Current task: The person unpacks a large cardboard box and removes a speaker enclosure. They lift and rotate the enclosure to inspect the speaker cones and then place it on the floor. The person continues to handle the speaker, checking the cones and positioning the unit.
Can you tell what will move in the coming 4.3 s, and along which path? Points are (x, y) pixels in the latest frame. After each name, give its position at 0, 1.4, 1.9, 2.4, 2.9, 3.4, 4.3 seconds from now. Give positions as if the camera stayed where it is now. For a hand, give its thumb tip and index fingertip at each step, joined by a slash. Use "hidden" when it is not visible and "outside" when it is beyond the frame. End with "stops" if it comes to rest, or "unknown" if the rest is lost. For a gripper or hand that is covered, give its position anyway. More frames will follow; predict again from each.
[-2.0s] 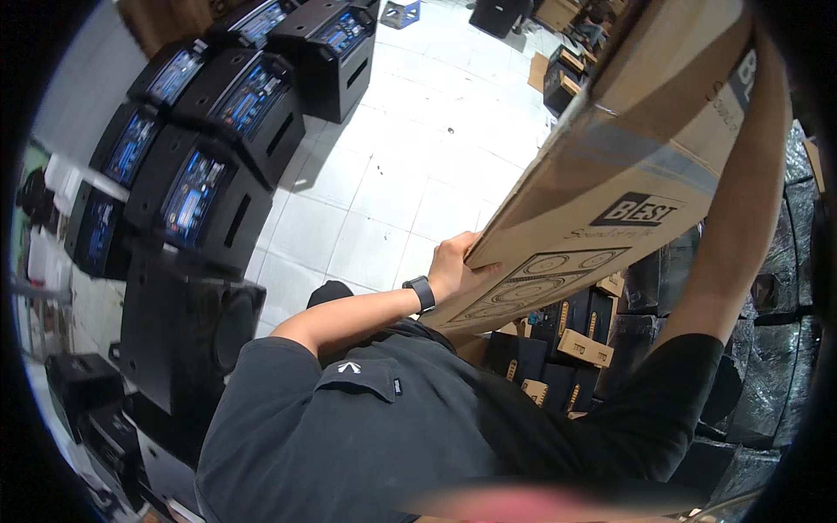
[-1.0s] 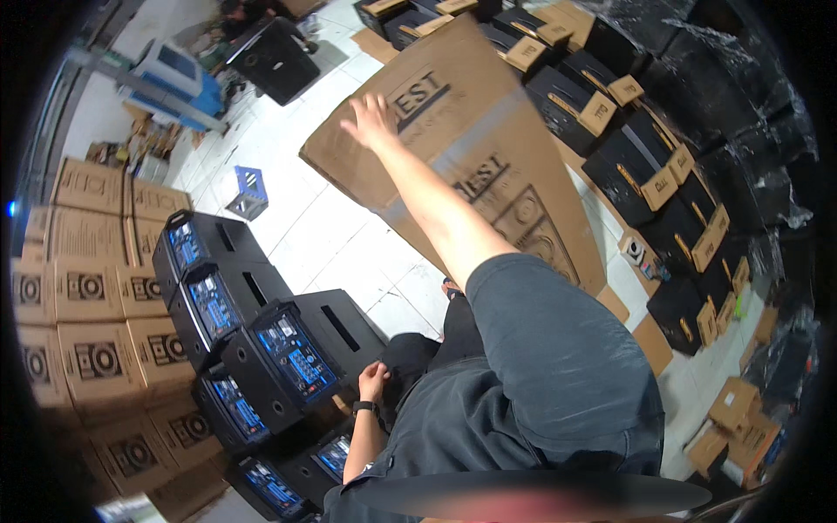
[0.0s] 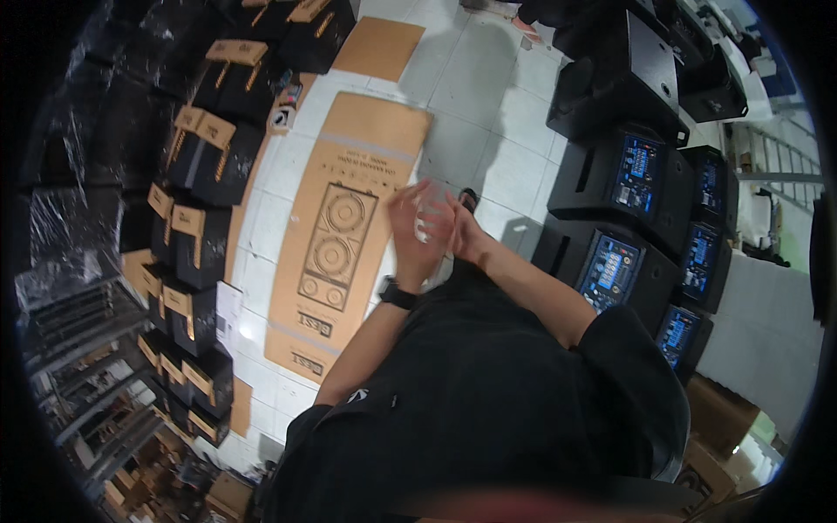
left hand: (435, 222)/(431, 199) outside outside outside outside outside outside
right hand: (452, 188)/(425, 200) outside unknown

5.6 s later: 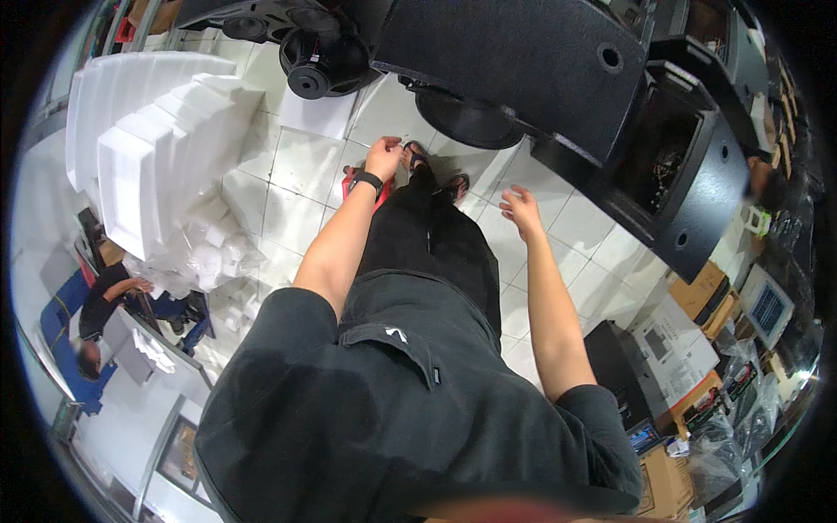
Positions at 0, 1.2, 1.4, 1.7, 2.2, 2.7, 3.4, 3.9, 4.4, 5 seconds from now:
black speaker enclosure: (504, 65) (504, 65) (504, 65) (504, 65) (504, 65) (504, 65) (506, 41) (513, 57) (501, 40) (506, 40)
left hand: (399, 147)/(398, 142) (378, 239)/(361, 239) (385, 228)/(374, 222) (520, 246)/(536, 212) (545, 326)/(583, 275) (395, 156)/(393, 147) (378, 85)/(365, 75) (387, 94)/(388, 71) outside (358, 141)/(366, 133)
right hand: (504, 191)/(510, 187) (519, 256)/(528, 252) (510, 274)/(539, 264) (541, 255)/(527, 246) (599, 279)/(565, 222) (593, 248)/(585, 229) (591, 141)/(588, 150) (600, 152)/(591, 163) (490, 187)/(475, 180) (419, 216)/(418, 219)

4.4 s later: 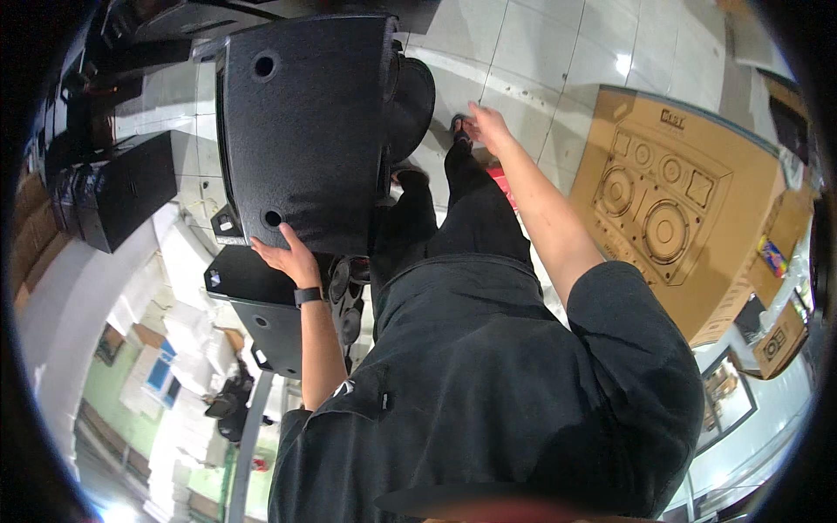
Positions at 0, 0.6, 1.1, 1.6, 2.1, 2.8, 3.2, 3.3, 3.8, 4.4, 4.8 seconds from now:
black speaker enclosure: (311, 137) (308, 143) (308, 143) (308, 143) (317, 133) (322, 132) (323, 133) (322, 130) (327, 143) (340, 152) (340, 157)
left hand: (287, 224)/(252, 239) (441, 244)/(433, 238) (433, 278)/(426, 289) (385, 291)/(384, 306) (233, 211)/(225, 234) (246, 222)/(242, 229) (260, 232)/(261, 231) (260, 232)/(261, 230) (375, 241)/(396, 227) (370, 259)/(384, 241) (384, 269)/(387, 245)
right hand: (468, 102)/(465, 114) (513, 161)/(518, 158) (508, 207)/(511, 188) (415, 214)/(419, 193) (367, 219)/(386, 214) (378, 223)/(391, 218) (386, 221)/(407, 219) (386, 218)/(409, 219) (338, 28)/(348, 1) (367, 47)/(388, 27) (393, 47)/(408, 55)

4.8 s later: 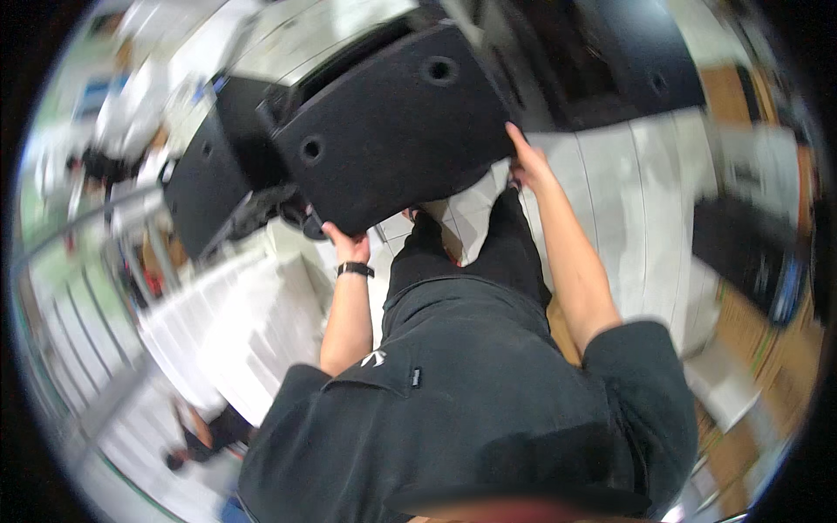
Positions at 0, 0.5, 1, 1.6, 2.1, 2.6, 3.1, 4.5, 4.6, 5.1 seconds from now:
black speaker enclosure: (392, 131) (399, 137) (412, 143) (440, 166) (450, 185) (463, 191) (474, 121) (450, 123) (449, 126) (455, 146)
left hand: (319, 224)/(338, 213) (340, 211)/(352, 203) (355, 215)/(365, 214) (376, 238)/(385, 232) (398, 255)/(406, 247) (405, 262)/(413, 257) (522, 194)/(526, 184) (524, 174)/(504, 177) stops
right hand: (509, 125)/(505, 138) (507, 124)/(495, 131) (523, 136)/(510, 143) (537, 146)/(528, 153) (550, 157)/(540, 164) (558, 161)/(544, 169) (532, 167)/(520, 147) unknown

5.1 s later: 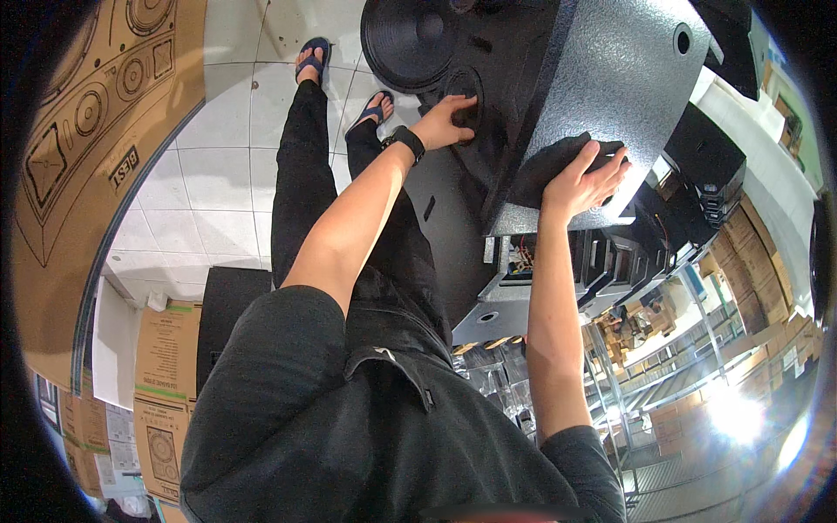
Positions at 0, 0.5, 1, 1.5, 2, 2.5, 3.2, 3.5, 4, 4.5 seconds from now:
black speaker enclosure: (582, 111) (583, 111) (586, 114) (586, 120) (580, 113) (569, 97) (567, 79) (571, 71) (571, 82) (580, 77)
left hand: (470, 131)/(475, 101) (472, 107)/(449, 87) (466, 99)/(438, 75) (479, 101)/(449, 83) (475, 97)/(447, 90) (458, 88)/(439, 88) outside outside (489, 112)/(438, 79) (493, 136)/(447, 110)

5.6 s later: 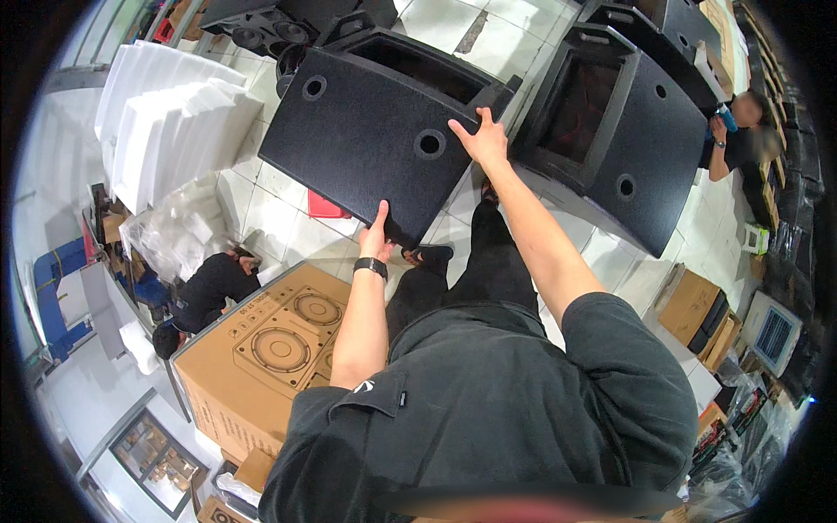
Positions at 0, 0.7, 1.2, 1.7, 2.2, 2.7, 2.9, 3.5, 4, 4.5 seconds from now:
black speaker enclosure: (373, 137) (373, 168) (376, 179) (370, 196) (368, 199) (368, 204) (367, 213) (368, 220) (366, 236) (374, 252)
left hand: (383, 203)/(386, 214) (375, 238)/(374, 243) (378, 251)/(374, 256) (377, 271)/(373, 272) (366, 283)/(363, 288) (356, 280)/(354, 296) (361, 279)/(356, 294) (361, 285)/(359, 291) (345, 301)/(333, 311) (344, 320)/(334, 325)
right hand: (450, 123)/(482, 110) (443, 173)/(476, 151) (449, 194)/(476, 162) (444, 216)/(471, 183) (554, 173)/(561, 144) (543, 172)/(546, 149) (499, 199)/(485, 187) (496, 208)/(489, 200) (486, 269)/(478, 258) (486, 315)/(477, 295)

